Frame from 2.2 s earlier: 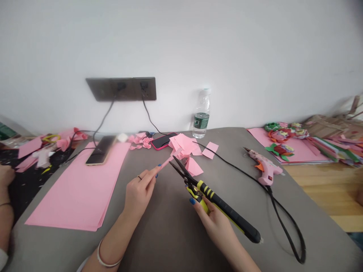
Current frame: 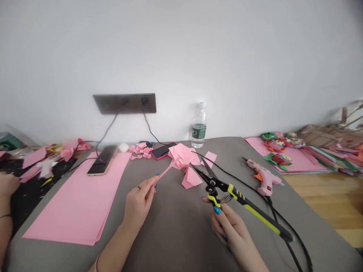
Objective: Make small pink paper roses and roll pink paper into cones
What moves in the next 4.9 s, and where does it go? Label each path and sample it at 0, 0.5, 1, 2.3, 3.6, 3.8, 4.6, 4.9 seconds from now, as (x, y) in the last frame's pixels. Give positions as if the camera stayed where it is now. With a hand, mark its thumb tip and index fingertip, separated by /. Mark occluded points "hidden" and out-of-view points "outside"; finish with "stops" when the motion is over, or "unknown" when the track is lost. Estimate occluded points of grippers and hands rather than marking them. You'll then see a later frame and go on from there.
pink paper cone: (159, 177) (170, 183) (179, 190) (177, 185) (168, 219) (172, 224) (170, 215) (171, 202)
left hand: (151, 186)/(158, 178) (157, 192)/(169, 183) (161, 198)/(176, 191) (158, 194)/(173, 186) (177, 214)/(175, 206) (183, 231)/(180, 208) (178, 219)/(180, 203) (171, 201)/(177, 192)
right hand: (215, 206)/(201, 203) (215, 200)/(215, 212) (180, 195)/(180, 186) (183, 192)/(180, 177) (162, 234)/(164, 213) (164, 234)/(168, 219) (179, 228)/(174, 228) (179, 210)/(171, 208)

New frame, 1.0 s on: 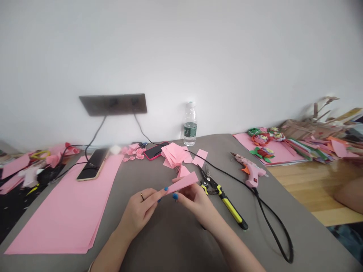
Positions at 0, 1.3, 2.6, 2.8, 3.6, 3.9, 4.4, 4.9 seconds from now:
pink paper cone: (172, 188) (170, 184) (160, 218) (163, 222) (161, 213) (163, 201) stops
left hand: (154, 198)/(169, 189) (152, 194)/(166, 185) (169, 212)/(167, 205) (174, 228)/(171, 206) (169, 216)/(171, 201) (163, 200)/(169, 191) (167, 206)/(172, 196) (165, 205)/(173, 204)
right hand: (172, 193)/(173, 184) (175, 191)/(173, 176) (153, 234)/(154, 212) (155, 233)/(158, 218) (170, 225)/(164, 226) (171, 208)/(163, 207) (172, 202)/(165, 206) (175, 202)/(177, 204)

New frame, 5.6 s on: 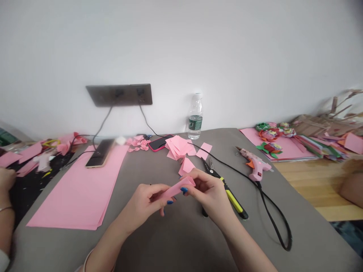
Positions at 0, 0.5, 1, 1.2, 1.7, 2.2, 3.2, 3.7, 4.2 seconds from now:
pink paper cone: (172, 191) (173, 187) (174, 186) (174, 186) (175, 186) (175, 186) (177, 185) (175, 188) (172, 188)
left hand: (170, 197)/(177, 197) (173, 191)/(179, 197) (171, 192)/(179, 192) (173, 191)/(180, 193) (173, 193)/(176, 200) (172, 195)/(175, 204) (169, 194)/(172, 204) (172, 195)/(175, 203) (174, 193)/(179, 203)
right hand: (180, 186)/(183, 185) (172, 185)/(171, 186) (176, 180)/(175, 180) (177, 178)/(176, 180) (182, 175)/(180, 176) (185, 173)/(182, 174) (189, 172)/(185, 172) (183, 178)/(180, 178) (170, 187)/(170, 191)

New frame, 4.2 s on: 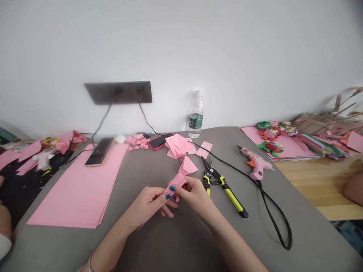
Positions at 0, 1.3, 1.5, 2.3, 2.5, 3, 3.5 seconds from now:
pink paper cone: (172, 187) (168, 195) (166, 189) (163, 180) (161, 177) (160, 169) (157, 168)
left hand: (174, 192)/(179, 202) (168, 200)/(172, 196) (161, 194)/(168, 189) (163, 181)/(169, 181) (162, 177)/(169, 179) (162, 169)/(168, 171) (152, 172)/(165, 165)
right hand: (170, 186)/(170, 189) (172, 203)/(169, 181) (180, 192)/(178, 175) (192, 183)/(189, 185) (190, 186)/(188, 190) stops

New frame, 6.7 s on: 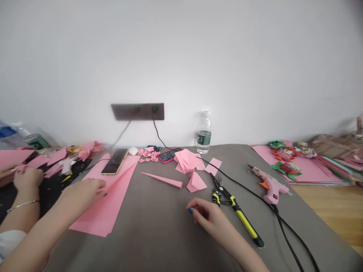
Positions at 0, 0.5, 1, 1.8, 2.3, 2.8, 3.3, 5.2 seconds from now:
large pink paper sheet: (105, 198) (90, 191) (120, 196) (182, 208) (189, 211) (169, 215) (177, 214) (197, 212)
left hand: (103, 191)/(94, 198) (107, 201)/(108, 206) (114, 171)/(103, 163) (122, 176)/(115, 167) (163, 200)/(161, 186) (160, 198)/(170, 194) (174, 210)/(172, 196) unknown
right hand: (188, 211)/(187, 215) (120, 183)/(113, 197) unknown

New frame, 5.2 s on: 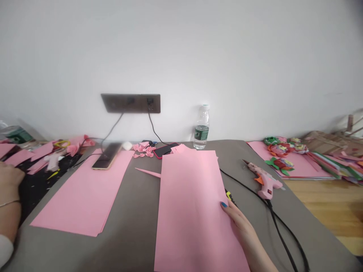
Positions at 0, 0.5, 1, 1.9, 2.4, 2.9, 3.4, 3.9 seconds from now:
large pink paper sheet: (193, 208) (192, 207) (191, 192) (190, 212) (177, 197) (186, 222) (181, 231) (173, 223)
right hand: (220, 199)/(212, 189) (220, 200)/(212, 189) (221, 201)/(214, 190) (216, 205)/(210, 183) (211, 208)/(201, 199) (227, 210)/(214, 209) (226, 208)/(220, 206) (229, 210)/(229, 224)

